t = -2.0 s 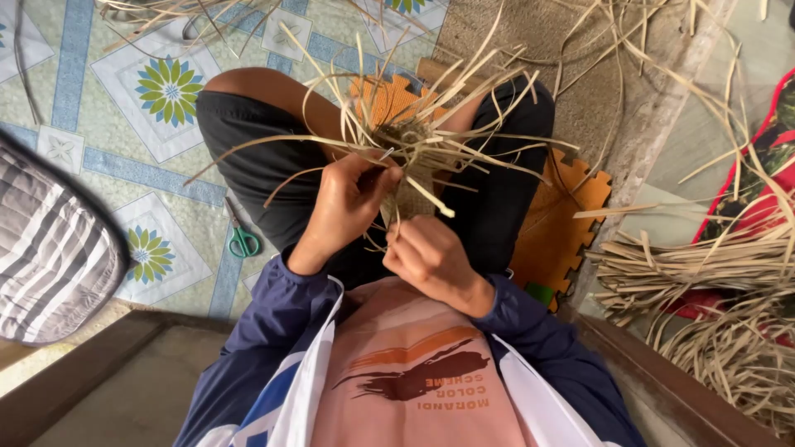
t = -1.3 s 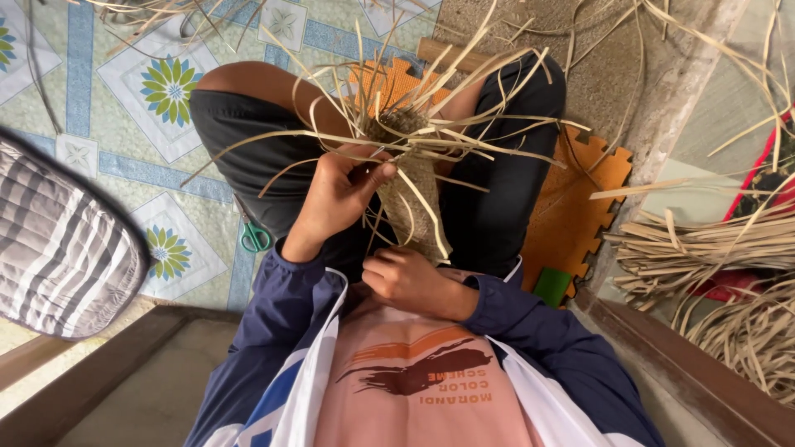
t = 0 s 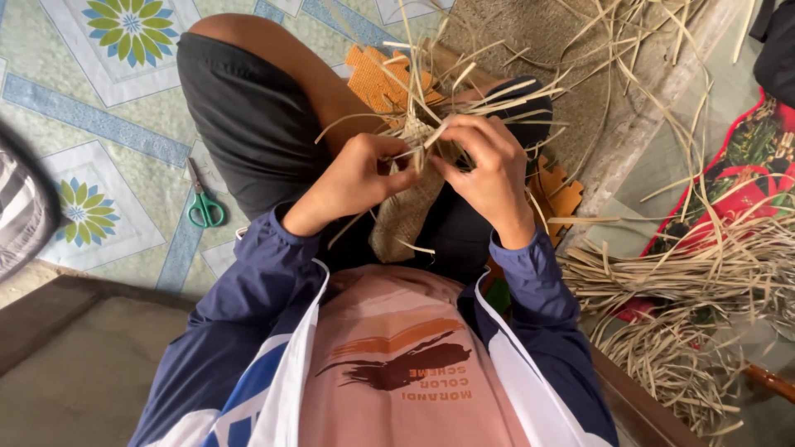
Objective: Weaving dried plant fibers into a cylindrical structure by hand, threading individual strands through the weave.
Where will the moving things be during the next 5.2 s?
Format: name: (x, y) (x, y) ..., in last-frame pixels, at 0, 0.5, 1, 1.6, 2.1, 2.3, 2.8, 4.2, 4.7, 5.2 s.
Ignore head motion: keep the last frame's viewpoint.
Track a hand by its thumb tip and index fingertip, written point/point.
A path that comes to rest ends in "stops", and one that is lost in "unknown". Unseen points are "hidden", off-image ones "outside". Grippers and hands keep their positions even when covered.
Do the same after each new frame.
woven fiber tube with loose strands: (409, 196) (420, 185) (422, 185) (427, 181) (418, 191) stops
pink-handled metal weaving tool: hidden (321, 196) (334, 190) (340, 189) hidden hidden hidden hidden (345, 141) (343, 136)
left hand: (415, 178)/(411, 176) (413, 166)/(404, 167) (415, 153)/(414, 161) (415, 161)/(422, 150) (433, 149)/(432, 142) (429, 146)/(434, 138) (450, 157)/(441, 153) (419, 140)/(436, 136) (417, 138)/(436, 141) (414, 137)/(430, 142)
right hand: (435, 147)/(441, 134) (452, 140)/(452, 137) (451, 142)/(455, 134) (456, 144)/(462, 126) (459, 137)/(457, 124) (516, 105)/(493, 106) (485, 125)/(472, 125) (466, 129)/(467, 131) (464, 143)/(464, 142) (464, 143)/(462, 141)

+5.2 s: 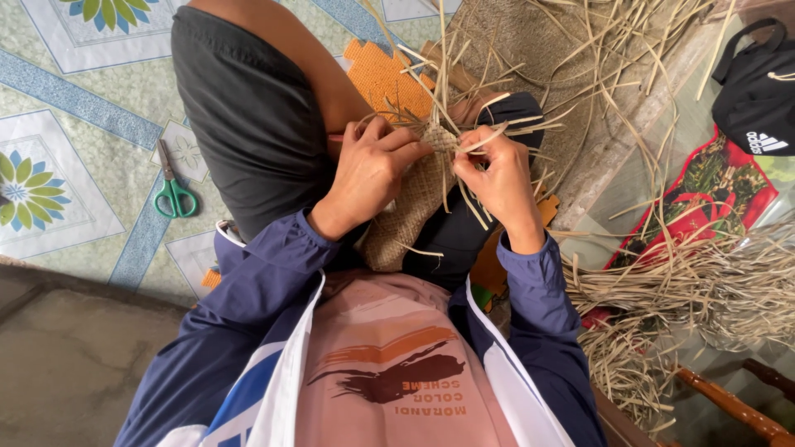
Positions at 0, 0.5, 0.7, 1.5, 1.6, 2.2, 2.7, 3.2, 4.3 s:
woven fiber tube with loose strands: (416, 199) (414, 197) (411, 196) (409, 196) (410, 196) (443, 210) (448, 216) (450, 208) (436, 131)
pink-handled metal weaving tool: (338, 138) (436, 128) (450, 124) (448, 125) (449, 124) (445, 120) (439, 126) (441, 142) (405, 99)
left hand: (414, 148)/(429, 153) (430, 137)/(434, 142) (441, 138)/(442, 138) (443, 140)/(425, 151) (442, 140)/(422, 150) (451, 142)/(444, 148) (445, 146)/(442, 158) (450, 149)/(440, 151) (425, 102)/(416, 117)
right hand: (461, 157)/(460, 155) (459, 151)/(458, 149) (459, 151)/(458, 148) (445, 153)/(448, 154) (448, 150)/(448, 152) (443, 168)/(528, 168) (455, 165)/(458, 153) (457, 162)/(454, 155) (399, 174)/(402, 177)

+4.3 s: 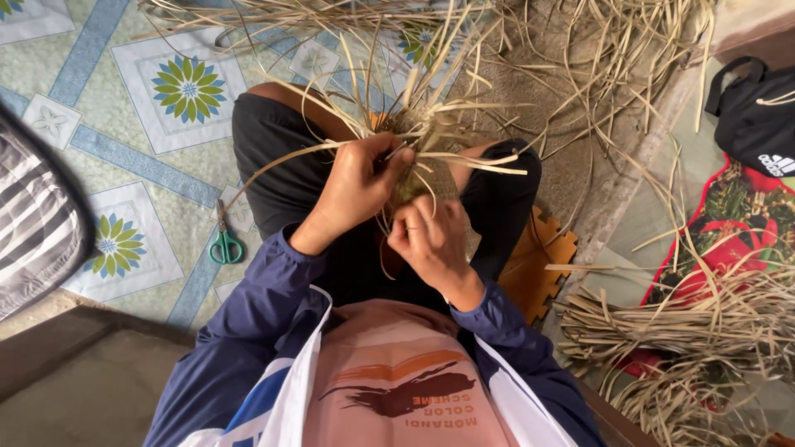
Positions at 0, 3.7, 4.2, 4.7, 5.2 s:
woven fiber tube with loose strands: (422, 176) (291, 16) outside (452, 180) (457, 125)
left hand: (408, 153)/(403, 167) (93, 64)/(116, 74) (369, 50)/(363, 41) (407, 68)/(411, 82) (431, 85)/(418, 78)
right hand: (398, 215)/(401, 217) (639, 440)/outside (482, 200)/(474, 196) (489, 185)/(474, 147) (446, 125)/(483, 90)

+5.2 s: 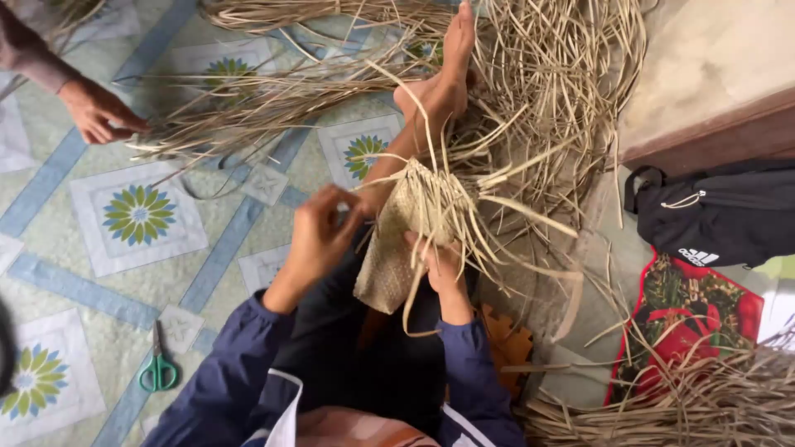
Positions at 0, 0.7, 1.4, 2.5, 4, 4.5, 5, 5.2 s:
woven fiber tube with loose strands: (404, 242) (418, 211) (449, 236) (528, 211) (382, 300) (389, 309) stops
pink-handled metal weaving tool: hidden (330, 294) hidden (355, 275) hidden hidden hidden hidden
left hand: (372, 211)/(362, 206) (411, 282)/(386, 241) (421, 298)/(402, 241) (363, 273)/(361, 260) (383, 253)/(390, 251) (396, 263)/(398, 263) stops
right hand: (394, 242)/(423, 215) (385, 226)/(443, 196) (456, 221)/(444, 212) (493, 224)/(534, 211) (445, 291)/(455, 278) (403, 282)/(407, 284) (413, 281)/(413, 284) (414, 281)/(413, 286)

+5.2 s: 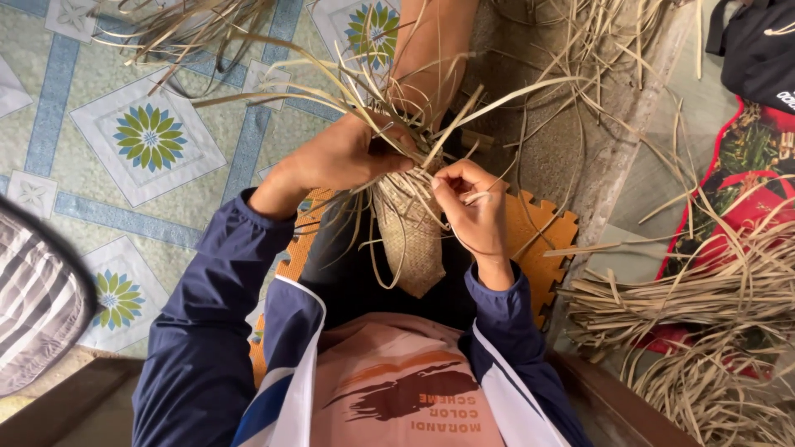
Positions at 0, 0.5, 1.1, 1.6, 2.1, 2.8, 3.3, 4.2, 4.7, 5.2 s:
woven fiber tube with loose strands: (409, 223) (404, 227) (397, 233) (398, 238) (401, 237) (397, 240) (397, 237) (409, 247) (408, 246) (393, 144)
left hand: (407, 166)/(408, 171) (413, 173)/(417, 174) (404, 173)/(407, 180) (415, 189)/(418, 177) (392, 224)/(378, 225) (390, 203)/(391, 186) (370, 202)/(369, 190) (370, 208)/(373, 197) (399, 207)/(398, 205) (418, 190)/(406, 195)
right hand: (435, 183)/(433, 189) (431, 181)/(431, 152) (423, 194)/(430, 170) (418, 198)/(425, 176) (421, 198)/(424, 181) (410, 210)/(421, 187) (457, 219)/(430, 201) (423, 207)/(418, 202) (406, 211)/(410, 199) (427, 184)/(434, 177)

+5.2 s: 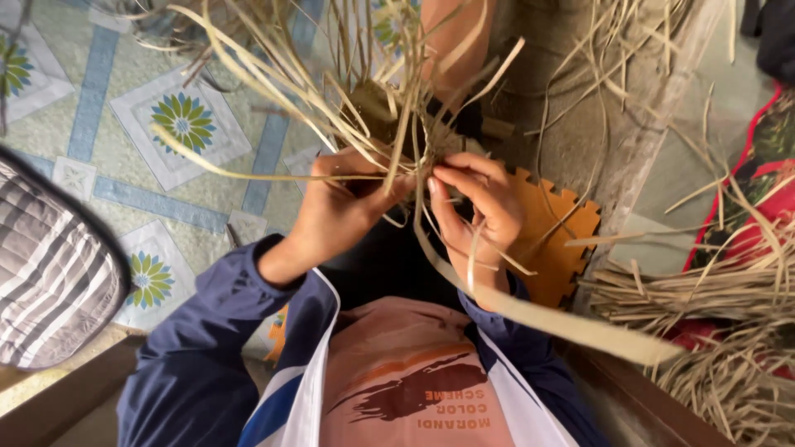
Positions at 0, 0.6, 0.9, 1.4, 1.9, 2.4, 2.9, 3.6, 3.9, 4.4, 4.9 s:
woven fiber tube with loose strands: (391, 137) (408, 128) (401, 122) (407, 125) (410, 128) (412, 129) (414, 183) (421, 188) stops
left hand: (418, 185)/(405, 191) (424, 159)/(422, 166) (420, 167)/(415, 163) (410, 142)/(406, 137) (421, 129)/(415, 138) (416, 123)/(409, 150) (401, 166)/(404, 153) (411, 160)/(415, 148) (411, 153)/(414, 148) (416, 161)/(418, 155) (415, 153)/(413, 151)
right hand: (428, 178)/(435, 171) (433, 152)/(438, 151) (447, 135)/(449, 139) (437, 128)/(439, 130) (438, 132)/(439, 133) (441, 141)/(443, 144) (449, 172)/(452, 163) (456, 160)/(453, 161) (456, 160)/(452, 163) (455, 164)/(451, 166) (442, 174)/(438, 174)

